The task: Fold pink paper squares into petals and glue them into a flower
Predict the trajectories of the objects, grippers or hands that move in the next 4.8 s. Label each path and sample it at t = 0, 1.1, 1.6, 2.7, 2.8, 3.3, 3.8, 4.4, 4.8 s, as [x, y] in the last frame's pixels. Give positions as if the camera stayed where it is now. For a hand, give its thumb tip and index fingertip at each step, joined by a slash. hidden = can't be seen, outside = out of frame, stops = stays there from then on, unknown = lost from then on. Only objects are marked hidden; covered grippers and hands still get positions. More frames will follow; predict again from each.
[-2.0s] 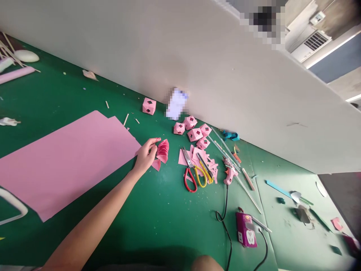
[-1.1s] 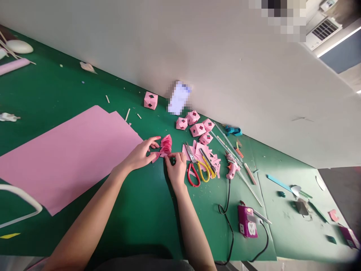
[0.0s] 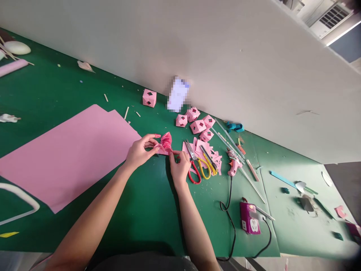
pink hot glue gun: [234, 163] [234, 163] [236, 163] [191, 141] [189, 140] [186, 141] stops
folded pink paper petal: [161, 150] [162, 151] [182, 164] [167, 156] [167, 156] [164, 152] [162, 152] [167, 156] [167, 157]
left hand: [160, 147]/[159, 137] [164, 148]/[158, 132] [184, 162]/[179, 152] [169, 154]/[162, 144] [168, 154]/[162, 143] [165, 152]/[160, 143] [164, 150]/[158, 140] [168, 155]/[163, 147] [168, 154]/[163, 147]
right hand: [173, 152]/[171, 154] [205, 157]/[203, 155] [229, 166]/[231, 167] [191, 142]/[188, 147] [185, 143]/[187, 146] unknown

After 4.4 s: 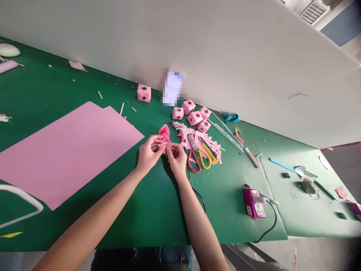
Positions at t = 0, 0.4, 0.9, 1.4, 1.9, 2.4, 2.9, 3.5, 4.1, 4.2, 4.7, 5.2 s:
folded pink paper petal: [165, 147] [166, 147] [166, 149] [163, 148] [164, 150] [164, 152] [164, 151] [166, 148] [162, 156] [162, 152] [164, 150] [165, 148]
left hand: [167, 145]/[161, 138] [167, 145]/[161, 139] [168, 147]/[161, 142] [166, 147]/[159, 140] [170, 148]/[161, 143] [171, 151]/[164, 144] [167, 150]/[164, 143] [168, 153]/[162, 141] [163, 150]/[165, 145] [163, 149]/[164, 143] [168, 153]/[160, 139] [157, 138]/[159, 136]
right hand: [167, 145]/[168, 146] [175, 142]/[170, 145] [173, 144]/[169, 150] [166, 147]/[167, 149] [167, 146]/[168, 149] [164, 149]/[165, 148] [164, 148]/[168, 149] [171, 150]/[170, 151] [165, 157]/[161, 162] [168, 154]/[164, 155] [167, 150]/[166, 151] [171, 145]/[171, 151]

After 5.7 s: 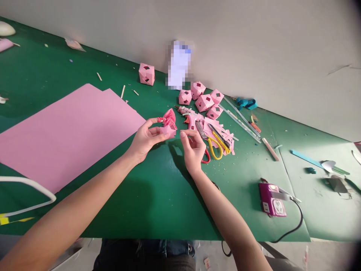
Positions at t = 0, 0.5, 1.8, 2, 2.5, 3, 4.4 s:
folded pink paper petal: [168, 132] [168, 133] [170, 141] [169, 142] [166, 140] [168, 142] [169, 135]
left hand: [173, 134]/[164, 121] [173, 136]/[164, 122] [173, 148]/[166, 136] [173, 149]/[168, 136] [173, 148]/[168, 134] [174, 145]/[166, 129] [171, 134]/[164, 122]
right hand: [181, 131]/[180, 134] [174, 135]/[174, 133] [174, 141]/[176, 145] [172, 142]/[175, 147] [169, 138]/[173, 142] [176, 133]/[169, 144] [172, 134]/[171, 141]

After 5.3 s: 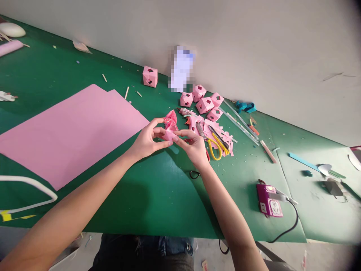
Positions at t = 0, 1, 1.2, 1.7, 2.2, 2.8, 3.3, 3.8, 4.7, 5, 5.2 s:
folded pink paper petal: [169, 135] [168, 132] [169, 135] [169, 135] [170, 139] [171, 140] [165, 137] [155, 132] [155, 132] [158, 138] [160, 140]
left hand: [175, 144]/[167, 123] [172, 135]/[165, 119] [175, 140]/[167, 123] [176, 143]/[169, 123] [176, 145]/[170, 122] [172, 139]/[168, 125] [166, 136]/[163, 125] [152, 127]/[151, 121] [158, 125]/[152, 122] [164, 132]/[158, 129] [165, 134]/[158, 130]
right hand: [171, 137]/[172, 134] [168, 136]/[168, 142] [175, 135]/[173, 133] [172, 137]/[171, 136] [172, 139]/[175, 142] [174, 139]/[175, 145] [174, 136]/[172, 141] [174, 138]/[170, 133] [172, 143]/[161, 138] [175, 129]/[175, 127] [171, 125]/[171, 127]

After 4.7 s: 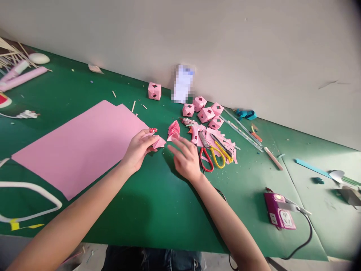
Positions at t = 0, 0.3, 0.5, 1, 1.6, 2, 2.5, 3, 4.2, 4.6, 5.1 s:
folded pink paper petal: [159, 142] [162, 147] [164, 149] [170, 151] [163, 145] stops
folded pink paper petal: hidden hidden hidden [180, 144] [169, 146] [170, 146] [168, 148] [169, 146] [168, 149] stops
left hand: [163, 135]/[156, 132] [168, 141]/[162, 138] [168, 143]/[162, 140] [172, 149]/[165, 141] [169, 147]/[162, 139] [170, 147]/[166, 139] [168, 144]/[165, 139] [170, 149]/[163, 138] [166, 145]/[166, 140] [165, 145]/[165, 139] [169, 151]/[167, 141]
right hand: [175, 151]/[165, 146] [178, 138]/[178, 135] [174, 134]/[174, 136] [184, 144]/[179, 141] [172, 154]/[167, 152] [173, 150]/[172, 145] [173, 154]/[169, 142] [171, 149]/[173, 143] [164, 158]/[167, 143] [165, 157]/[167, 140] [170, 149]/[170, 154]

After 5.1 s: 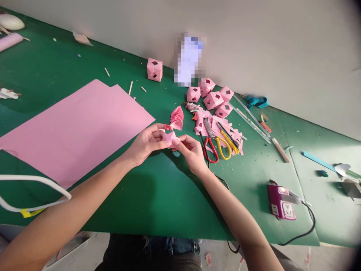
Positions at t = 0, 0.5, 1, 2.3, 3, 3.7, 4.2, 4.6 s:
folded pink paper petal: [163, 136] [163, 136] [163, 136] [162, 133] [160, 129] [163, 136] [160, 129] [163, 135]
left hand: [173, 142]/[170, 130] [173, 141]/[169, 130] [172, 141]/[169, 129] [175, 146]/[169, 126] [174, 149]/[176, 142] [175, 144]/[169, 140] [177, 146]/[172, 141] [178, 146]/[162, 133]
right hand: [173, 140]/[174, 145] [173, 141]/[174, 144] [183, 134]/[175, 144] [172, 140]/[172, 136] [175, 143]/[176, 147] [177, 139]/[175, 139] [175, 140]/[169, 137] [172, 141]/[170, 141]

